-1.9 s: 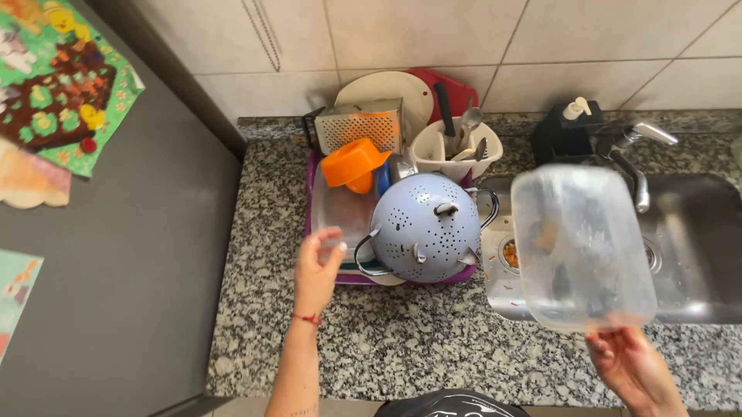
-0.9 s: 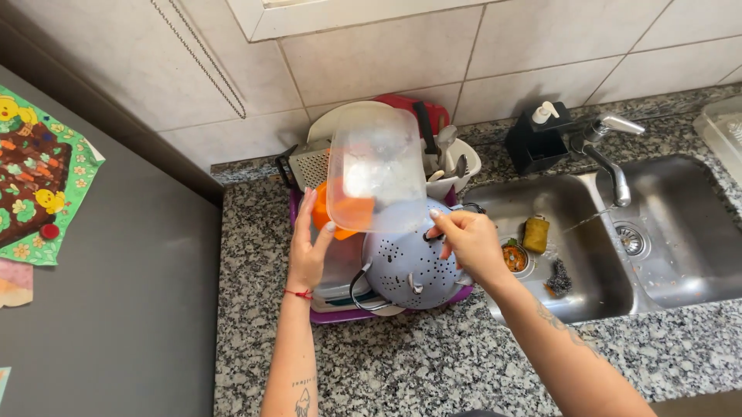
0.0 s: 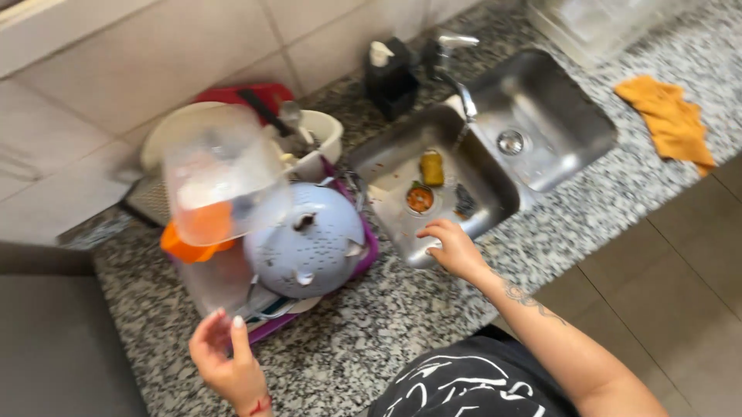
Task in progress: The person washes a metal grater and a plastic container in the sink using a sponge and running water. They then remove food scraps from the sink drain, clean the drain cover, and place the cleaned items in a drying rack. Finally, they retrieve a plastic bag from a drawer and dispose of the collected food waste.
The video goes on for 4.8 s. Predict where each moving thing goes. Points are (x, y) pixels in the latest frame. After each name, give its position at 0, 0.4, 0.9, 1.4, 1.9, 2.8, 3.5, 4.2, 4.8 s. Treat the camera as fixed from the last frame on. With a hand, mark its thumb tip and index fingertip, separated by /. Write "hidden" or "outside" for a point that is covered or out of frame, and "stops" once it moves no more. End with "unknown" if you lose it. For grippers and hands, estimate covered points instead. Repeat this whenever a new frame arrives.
left hand: (235, 321)/(214, 318) (455, 295)/(446, 260) (654, 240)/(655, 228) outside outside outside outside outside outside
right hand: (429, 250)/(419, 237) (498, 231)/(483, 213) (662, 159)/(672, 131) outside outside outside outside outside outside

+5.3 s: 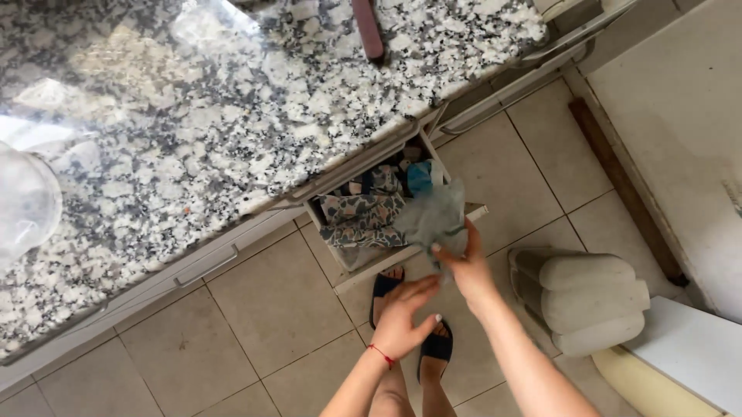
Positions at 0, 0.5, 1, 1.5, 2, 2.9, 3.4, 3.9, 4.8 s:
white kitchen drawer: (400, 255) (399, 243) (366, 179) (366, 179) (366, 179) (366, 179) (366, 179) (366, 179) hidden
pale green plastic bag: (432, 220) (475, 229) (471, 248) (505, 273) hidden outside hidden outside hidden
black-and-white patterned bag: (362, 215) (369, 190) hidden hidden hidden hidden hidden hidden hidden
left hand: (430, 310)/(436, 285) (398, 264)/(387, 207) (357, 237)/(354, 220) (456, 262)/(462, 252) unknown
right hand: (441, 246)/(463, 218) (486, 251)/(496, 236) (487, 272)/(484, 260) (542, 315)/(554, 289) unknown

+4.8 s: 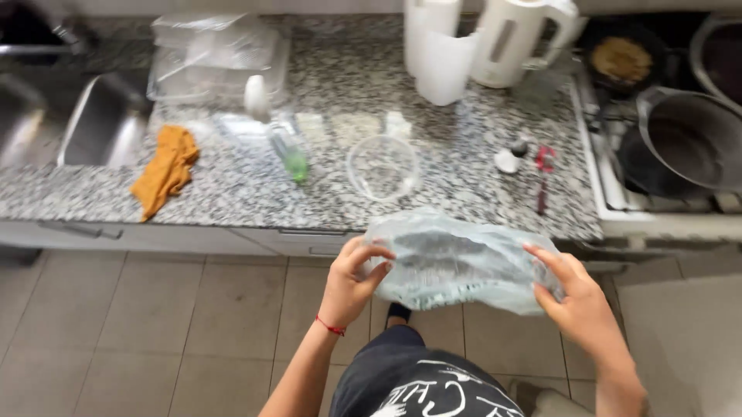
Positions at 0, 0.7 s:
pale green plastic bag: (461, 264) (270, 267)
round clear plastic tub: (384, 168) (405, 117)
left hand: (389, 271)/(390, 260) (252, 323)/(223, 289)
right hand: (539, 295)/(526, 258) (428, 145)/(428, 124)

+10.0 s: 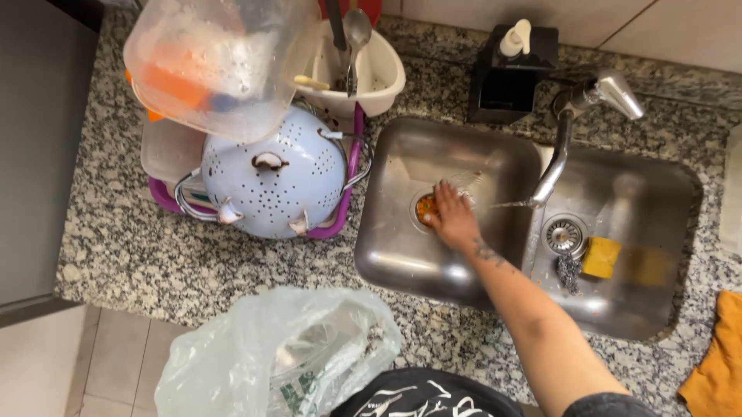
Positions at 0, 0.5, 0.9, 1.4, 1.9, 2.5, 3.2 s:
pale green plastic bag: hidden hidden hidden outside outside outside (290, 410)
metal drain strainer with food scraps: (429, 210) (430, 210) (430, 208) (425, 285) hidden hidden (297, 393)
right hand: (426, 216)/(436, 187) (431, 214)/(434, 208) (433, 212)/(438, 200) (405, 300)/(432, 296) (285, 342)/(295, 344) (300, 334)/(304, 335) (316, 397)/(316, 398)

